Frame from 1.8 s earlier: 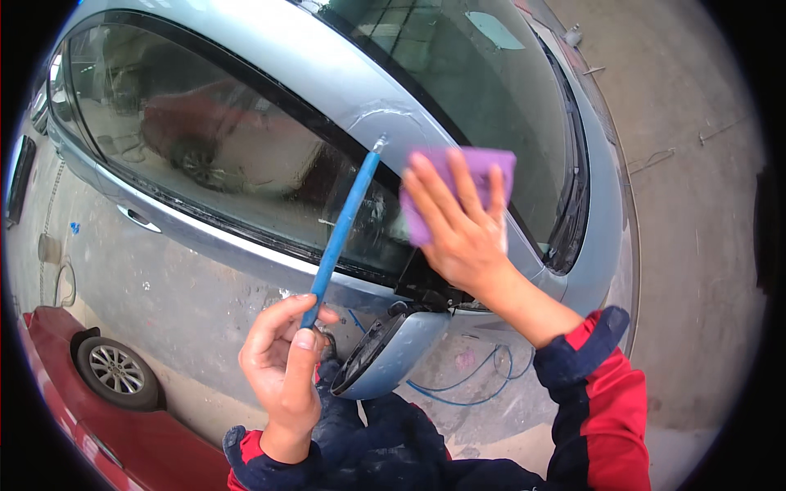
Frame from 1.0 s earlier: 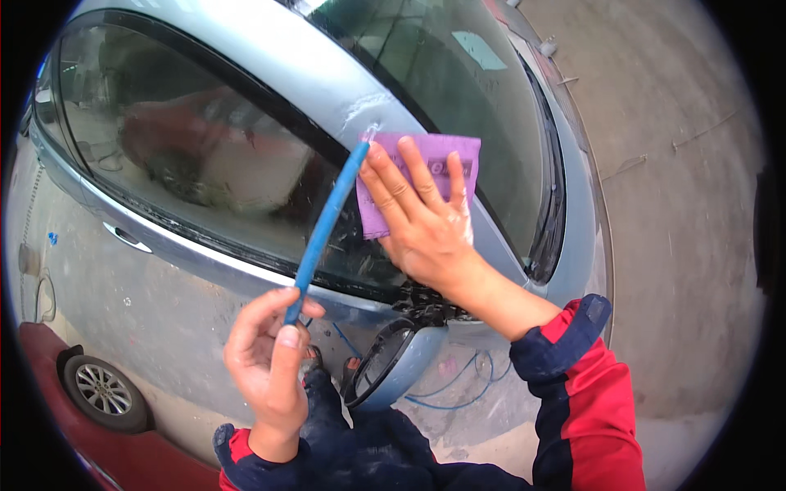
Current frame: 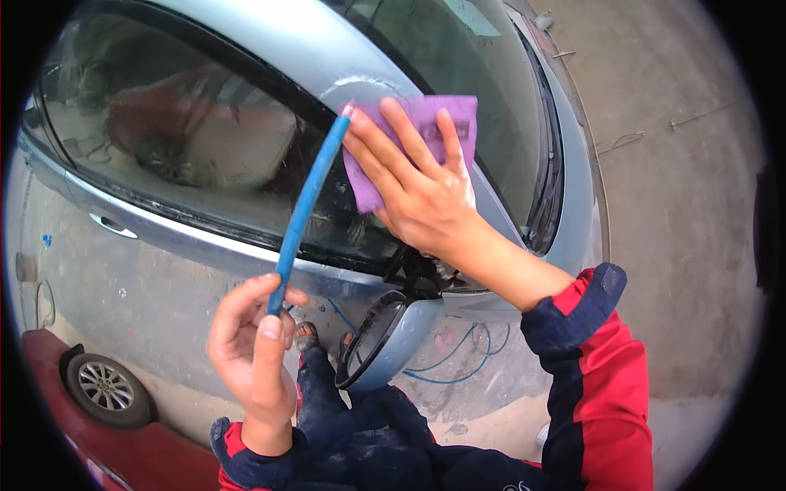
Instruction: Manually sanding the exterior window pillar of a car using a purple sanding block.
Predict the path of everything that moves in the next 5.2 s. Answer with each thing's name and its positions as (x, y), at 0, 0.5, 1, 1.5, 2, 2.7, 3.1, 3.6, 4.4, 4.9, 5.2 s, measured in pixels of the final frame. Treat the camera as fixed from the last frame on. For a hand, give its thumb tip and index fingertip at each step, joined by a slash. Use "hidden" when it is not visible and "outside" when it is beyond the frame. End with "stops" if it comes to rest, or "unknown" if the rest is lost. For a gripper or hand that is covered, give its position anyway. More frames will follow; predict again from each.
purple sandpaper sheet: (409, 147) (466, 181) (427, 157) (475, 201) (445, 176) (511, 213) (543, 233) (426, 166) (373, 117) (418, 142) (425, 142)
blue water hose: (279, 291) (292, 298) (304, 294) (314, 313) (325, 316) (302, 336) (230, 191) (260, 88) (271, 5) (271, 10) (277, 9)
left hand: (275, 321)/(273, 272) (284, 323)/(280, 272) (298, 326)/(292, 279) (311, 341)/(302, 294) (320, 340)/(310, 293) (298, 341)/(292, 276) (212, 220)/(273, 177) (234, 122)/(264, 105) (201, 67)/(270, 11) (197, 80)/(270, 18) (198, 77)/(270, 14)
right hand: (394, 210)/(365, 146) (427, 213)/(413, 158) (405, 210)/(385, 153) (444, 235)/(431, 185) (422, 225)/(406, 171) (509, 245)/(514, 207) (540, 240)/(537, 219) (389, 185)/(456, 177) (326, 134)/(424, 155) (367, 141)/(444, 179) (382, 159)/(450, 188)

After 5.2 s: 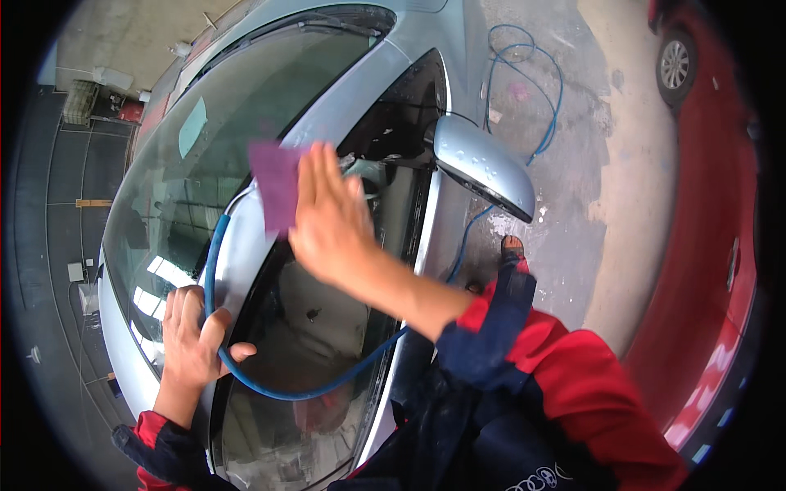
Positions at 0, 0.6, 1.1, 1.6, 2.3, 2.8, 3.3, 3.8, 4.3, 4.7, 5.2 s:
purple sandpaper sheet: (280, 188) (273, 198) (280, 184) (254, 251) (271, 211) (255, 244) (276, 167) (270, 229) (283, 191) (269, 245) (255, 275)
blue water hose: (212, 317) (212, 318) (206, 321) (210, 323) (207, 325) (208, 325) (206, 320) (208, 323) (210, 318) (208, 328) (206, 395)
left hand: (258, 357)/(217, 319) (259, 359)/(218, 319) (257, 360)/(215, 321) (257, 357)/(217, 320) (257, 360)/(215, 323) (257, 361)/(216, 323) (254, 356)/(214, 322) (257, 360)/(216, 325) (259, 356)/(217, 322) (255, 366)/(215, 329) (257, 421)/(214, 393)
right hand: (301, 215)/(313, 157) (292, 232)/(304, 168) (288, 234)/(300, 165) (286, 259)/(289, 199) (290, 242)/(296, 179) (280, 259)/(290, 192) (283, 226)/(302, 159) (288, 249)/(292, 187) (290, 231)/(307, 164) (285, 263)/(292, 196) (277, 293)/(260, 238)

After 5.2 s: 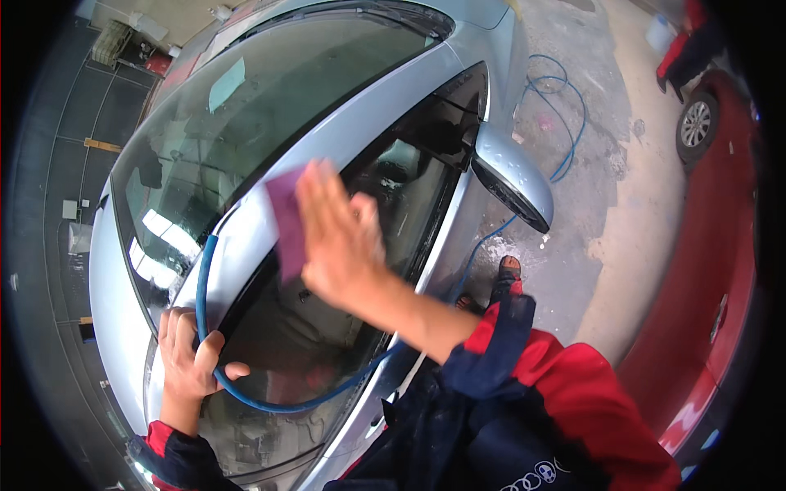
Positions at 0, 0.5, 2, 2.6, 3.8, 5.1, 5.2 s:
purple sandpaper sheet: (292, 220) (310, 173) (385, 87) (405, 82) (442, 82) (425, 75) (456, 83)
blue water hose: (203, 336) (201, 327) (301, 178) (330, 130) (326, 138) (318, 141) (328, 161)
left hand: (253, 375)/(210, 338) (251, 362)/(210, 328) (346, 222)/(309, 186) (370, 162)/(331, 144) (366, 167)/(328, 152) (350, 191)/(329, 164) (359, 196)/(334, 162)
right hand: (308, 245)/(309, 184) (315, 206)/(347, 149) (382, 113)/(411, 84) (399, 94)/(429, 79) (456, 112)/(447, 70) (443, 113)/(428, 70) (469, 115)/(451, 71)

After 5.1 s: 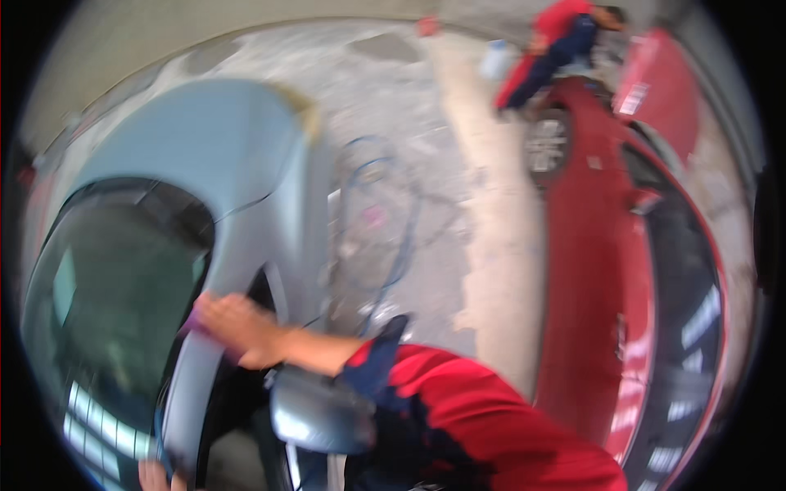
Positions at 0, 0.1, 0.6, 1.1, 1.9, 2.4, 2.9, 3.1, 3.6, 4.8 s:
purple sandpaper sheet: (206, 325) (236, 332) (220, 319) (241, 337) (203, 320) (209, 344) (201, 327) (210, 307) (191, 367) (194, 313)
blue water hose: (163, 457) (180, 470) stops
right hand: (238, 366)/(207, 316) (260, 370)/(228, 314) (251, 340)/(217, 305) (269, 347)/(223, 312) (224, 345)/(209, 296) (211, 361)/(220, 321) (200, 350)/(217, 313) (202, 341)/(220, 307) (194, 382)/(208, 340) (206, 347)/(202, 299)

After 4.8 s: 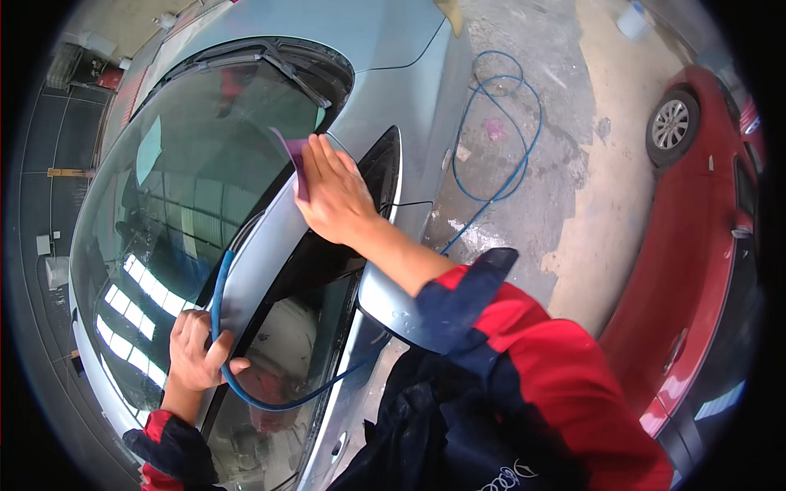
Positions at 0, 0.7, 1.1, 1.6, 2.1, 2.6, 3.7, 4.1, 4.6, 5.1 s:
purple sandpaper sheet: (298, 163) (320, 183) (367, 141) (268, 222) (300, 119) (284, 172) (282, 158) (261, 205) (295, 138) (250, 225)
right hand: (302, 202)/(312, 150) (341, 206)/(320, 154) (358, 172)/(352, 150) (278, 245)/(285, 186) (287, 160)/(305, 140) (282, 207)/(303, 164) (282, 205)/(310, 155) (274, 231)/(297, 178) (283, 194)/(310, 145) (262, 253)/(284, 198)

